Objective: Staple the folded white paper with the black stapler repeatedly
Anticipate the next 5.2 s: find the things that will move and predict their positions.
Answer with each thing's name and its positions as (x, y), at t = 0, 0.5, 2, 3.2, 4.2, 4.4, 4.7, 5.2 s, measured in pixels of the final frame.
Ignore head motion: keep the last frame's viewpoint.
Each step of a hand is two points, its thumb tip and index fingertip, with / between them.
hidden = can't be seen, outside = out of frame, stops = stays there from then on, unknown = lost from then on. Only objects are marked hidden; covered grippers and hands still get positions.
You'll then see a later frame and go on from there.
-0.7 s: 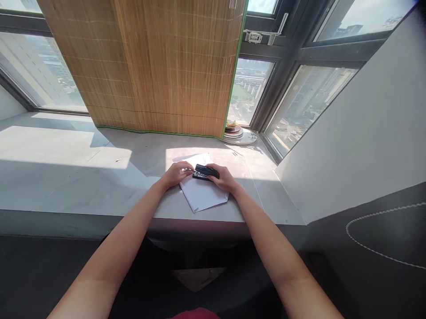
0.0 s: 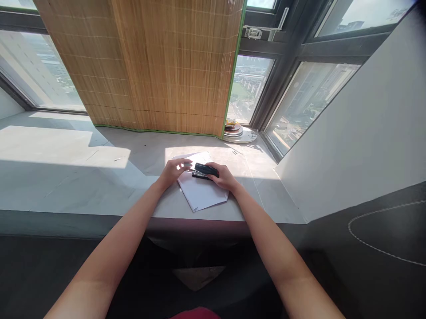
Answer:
black stapler: (206, 171) (205, 171) (228, 160) (226, 169) (223, 171) (220, 172) (226, 168) (226, 160)
left hand: (191, 166)/(192, 164) (194, 171)/(194, 171) (196, 176)/(198, 175) (210, 189)/(221, 176) (211, 189)/(221, 177) (211, 188)/(220, 178) (210, 188)/(220, 176) (189, 143)/(191, 153)
right hand: (208, 176)/(203, 167) (208, 175)/(203, 167) (228, 161)/(226, 153) (224, 169)/(216, 161) (223, 170)/(211, 164) (223, 172)/(209, 166) (229, 166)/(219, 161) (221, 162)/(221, 149)

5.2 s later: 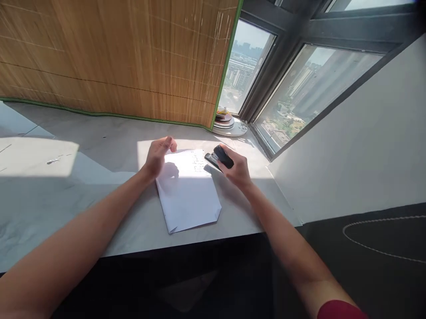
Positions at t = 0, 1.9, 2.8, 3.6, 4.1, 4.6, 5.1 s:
black stapler: (220, 159) (150, 173) (150, 173) (196, 167) stops
folded white paper: (188, 190) (149, 190) (206, 194) (201, 182) stops
left hand: (175, 138)/(178, 151) outside/(48, 140) (184, 163)/(190, 159) (176, 164)/(178, 155) (175, 150)/(177, 152) (172, 144)/(177, 152) (172, 143)/(175, 151)
right hand: (216, 162)/(216, 146) (137, 153)/(133, 146) (198, 164)/(190, 161) (203, 171)/(195, 167) (219, 155)/(218, 166) (216, 161)/(230, 167) (207, 162)/(206, 162)

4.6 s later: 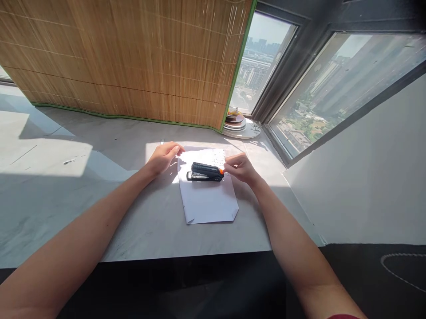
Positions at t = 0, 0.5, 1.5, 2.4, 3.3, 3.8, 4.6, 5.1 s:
black stapler: (206, 172) (205, 172) (199, 162) (207, 174) (207, 174) (207, 173) (211, 165) (209, 166)
left hand: (178, 147)/(184, 155) (178, 146)/(181, 154) (182, 147)/(191, 158) (200, 163)/(200, 163) (162, 151)/(164, 151) (178, 144)/(180, 143) (195, 164)/(198, 165) (195, 168)/(198, 170)
right hand: (224, 166)/(239, 173) (214, 167)/(213, 167) (207, 167)/(196, 167) (203, 171)/(199, 167) (236, 154)/(236, 152) (210, 176)/(204, 164) (211, 169)/(206, 161) (210, 170)/(205, 163)

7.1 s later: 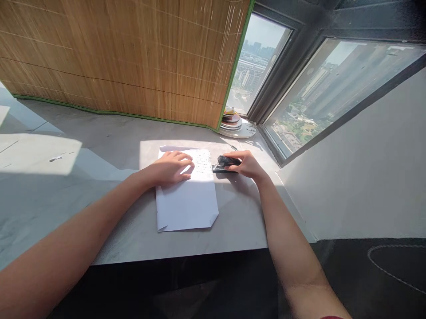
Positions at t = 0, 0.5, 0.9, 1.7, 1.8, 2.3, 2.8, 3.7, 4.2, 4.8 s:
black stapler: (226, 164) (222, 166) (219, 167) (216, 168) (215, 168) (210, 168) (224, 162) (230, 180) (151, 174) (151, 174)
folded white paper: (186, 190) (186, 191) (186, 191) (186, 190) (186, 190) (185, 189) (185, 188) (224, 196) (234, 196) (143, 189)
left hand: (190, 176)/(191, 171) (197, 190)/(209, 181) (196, 188)/(210, 181) (196, 188)/(208, 181) (196, 188)/(208, 181) (196, 188)/(208, 181) (198, 186)/(208, 174) (166, 138)/(167, 153) (163, 135)/(157, 149) (38, 121)/(53, 138)
right hand: (225, 168)/(222, 159) (216, 166)/(210, 161) (214, 166)/(208, 164) (211, 169)/(207, 170) (211, 169)/(207, 170) (212, 170)/(210, 173) (226, 167)/(222, 160) (226, 185)/(229, 182) (222, 162)/(224, 154) (139, 151)/(153, 141)

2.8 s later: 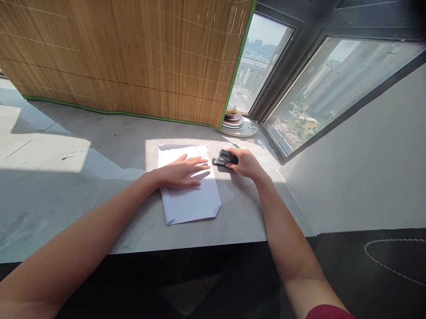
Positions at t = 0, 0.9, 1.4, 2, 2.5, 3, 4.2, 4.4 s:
black stapler: (226, 159) (232, 177) (156, 172) (156, 172) (156, 172) (156, 172) (196, 172) (203, 172)
folded white paper: (189, 184) (226, 193) (236, 193) (148, 187) (171, 191) (198, 195) (202, 186) (202, 186)
left hand: (201, 182)/(211, 171) (170, 136)/(172, 151) (168, 134)/(162, 147) (52, 121)/(66, 137) (64, 117)/(80, 137) (183, 150)/(180, 158) (180, 154)/(182, 151) (180, 155)/(182, 151)
right hand: (228, 165)/(224, 158) (229, 182)/(232, 179) (224, 160)/(226, 152) (145, 150)/(157, 140) unknown

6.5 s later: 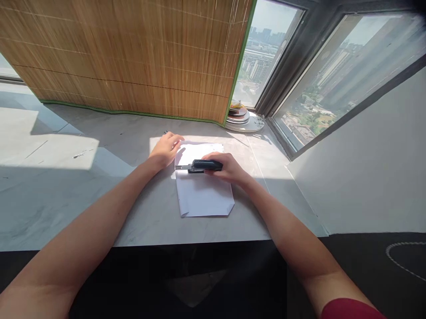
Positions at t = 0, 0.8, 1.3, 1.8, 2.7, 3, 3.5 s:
black stapler: (205, 166) (217, 146) (205, 172) (208, 173) (208, 173) (208, 173) (212, 162)
small strip of staples: (166, 133) (166, 133) (166, 133) (166, 133) (170, 137) (166, 140) (183, 140)
left hand: (181, 141)/(183, 143) (185, 141)/(189, 145) (195, 145)/(195, 139) (196, 151)/(194, 154) (164, 143)/(172, 137) (167, 140)/(169, 143) (186, 139)/(192, 136)
right hand: (203, 171)/(201, 166) (216, 151)/(214, 145) (203, 178)/(202, 173) (202, 164)/(194, 153) (242, 149)/(239, 143) (233, 141)/(228, 142) (210, 166)/(205, 156)

